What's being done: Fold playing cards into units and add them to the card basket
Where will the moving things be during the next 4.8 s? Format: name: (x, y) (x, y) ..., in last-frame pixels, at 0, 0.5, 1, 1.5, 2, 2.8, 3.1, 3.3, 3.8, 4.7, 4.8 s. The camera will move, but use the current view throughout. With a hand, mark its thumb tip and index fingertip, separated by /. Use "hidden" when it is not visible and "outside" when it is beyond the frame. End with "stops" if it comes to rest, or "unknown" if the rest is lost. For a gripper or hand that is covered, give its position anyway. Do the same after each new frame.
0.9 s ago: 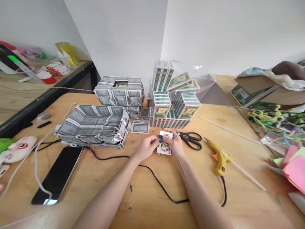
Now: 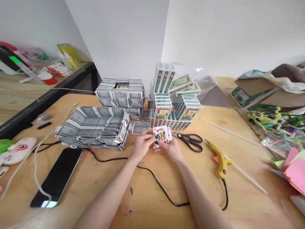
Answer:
pair of overlapping playing cards: (162, 135) (160, 137) (160, 138) (160, 138) (159, 138) (159, 137) (159, 138) (159, 138) (159, 138) (157, 139) (157, 140)
left hand: (156, 138)/(157, 142) (154, 138)/(151, 139) (154, 138)/(150, 141) (156, 138)/(154, 138) (154, 136)/(148, 141) (154, 138)/(154, 137) (154, 136)/(153, 137) (154, 136)/(153, 137) (154, 137)/(153, 137) (152, 136)/(151, 141) (152, 136)/(151, 142)
right hand: (157, 143)/(156, 139) (155, 144)/(155, 143) (155, 145)/(156, 145) (156, 144)/(157, 144) (155, 145)/(156, 145) (163, 137)/(160, 136) (162, 137)/(160, 135) (162, 138)/(159, 135) (162, 138)/(158, 136) (159, 142)/(156, 140) (159, 142)/(156, 140)

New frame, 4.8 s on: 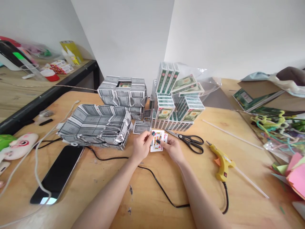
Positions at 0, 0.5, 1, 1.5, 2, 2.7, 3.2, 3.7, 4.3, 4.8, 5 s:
pair of overlapping playing cards: (158, 140) (158, 140) (160, 137) (158, 134) (159, 135) (163, 134) (163, 135) (163, 135) (159, 134) stops
left hand: (153, 136)/(152, 141) (153, 135)/(152, 140) (155, 139)/(154, 141) (152, 136)/(152, 138) (153, 137)/(153, 139) (155, 140)/(157, 142) (155, 141)/(158, 142) (156, 141)/(158, 144) (151, 138)/(153, 138) (156, 141)/(158, 141) (154, 138)/(155, 140)
right hand: (160, 142)/(157, 140) (160, 142)/(157, 140) (162, 140)/(160, 136) (164, 137)/(161, 133) (164, 137)/(161, 135) (166, 137)/(165, 135) (168, 136)/(166, 136) (168, 136)/(166, 136) (163, 138)/(161, 136) (165, 138)/(163, 136) (164, 138)/(160, 137)

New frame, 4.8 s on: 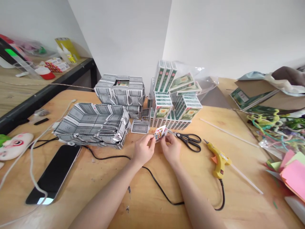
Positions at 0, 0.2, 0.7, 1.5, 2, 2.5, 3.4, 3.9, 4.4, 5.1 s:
pair of overlapping playing cards: (160, 133) (159, 132) (159, 132) (160, 134) (162, 135) (158, 135) (153, 139) (148, 140) (156, 137) (156, 136)
left hand: (154, 139)/(156, 140) (152, 137)/(154, 139) (153, 138)/(154, 139) (154, 138)/(155, 140) (155, 139)/(157, 141) (155, 137)/(154, 140) (157, 138)/(157, 134) (155, 134)/(156, 133) (154, 138)/(155, 138) (150, 137)/(154, 134)
right hand: (163, 137)/(161, 135) (162, 137)/(159, 135) (163, 138)/(160, 136) (164, 136)/(161, 135) (166, 136)/(164, 138) (166, 134)/(157, 134) (155, 141)/(151, 144) (152, 144)/(151, 150) (163, 139)/(159, 137) (161, 140)/(157, 135)

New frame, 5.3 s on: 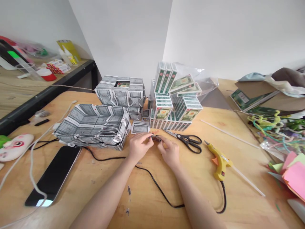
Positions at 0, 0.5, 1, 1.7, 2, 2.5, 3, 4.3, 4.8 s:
left hand: (150, 138)/(154, 135) (150, 139)/(154, 135) (151, 136)/(151, 135) (151, 136)/(153, 129) (151, 136)/(152, 128) (150, 136)/(152, 127) (157, 144)/(154, 126) (150, 135)/(151, 133) (152, 137)/(152, 136)
right hand: (162, 142)/(157, 137) (163, 140)/(159, 137) (163, 137)/(161, 138) (162, 138)/(161, 129) (162, 138)/(162, 129) (161, 139)/(161, 128) (164, 137)/(165, 127) (161, 140)/(162, 130) (162, 137)/(161, 136)

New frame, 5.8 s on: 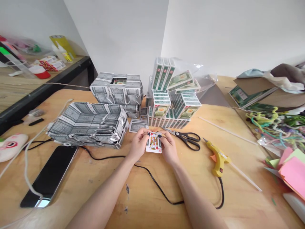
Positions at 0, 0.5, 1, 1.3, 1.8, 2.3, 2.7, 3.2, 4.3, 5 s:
pair of overlapping playing cards: (154, 142) (155, 144) (152, 144) (151, 144) (149, 141) (150, 140) (149, 140) (148, 140) (151, 143) (158, 137)
right hand: (160, 137)/(158, 135) (161, 138)/(161, 138) (160, 136)/(160, 141) (159, 139)/(155, 140) (155, 137)/(154, 139) (155, 138)/(153, 139) (156, 139)/(151, 138) (156, 140)/(151, 139) (155, 142)/(150, 138) (162, 137)/(159, 135)

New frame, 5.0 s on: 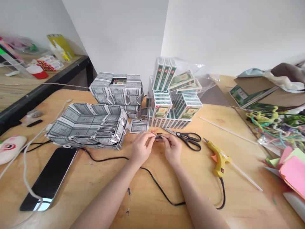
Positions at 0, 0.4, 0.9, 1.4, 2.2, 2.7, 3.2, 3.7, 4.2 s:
pair of overlapping playing cards: (159, 137) (160, 136) (158, 136) (158, 135) (159, 135) (152, 142) (155, 136) (151, 138) (151, 134)
left hand: (154, 139)/(156, 138) (155, 140)/(158, 137) (153, 139)/(156, 135) (151, 138)/(154, 133) (153, 136)/(155, 134) (151, 134)/(153, 134) (153, 136)/(152, 136) (148, 133)/(150, 130) (149, 133)/(151, 133)
right hand: (163, 137)/(160, 136) (163, 137)/(161, 133) (162, 139)/(160, 136) (164, 138)/(160, 135) (164, 135)/(162, 135) (159, 138)/(155, 138) (162, 135)/(161, 135) (157, 138)/(156, 137) (156, 139)/(158, 140)

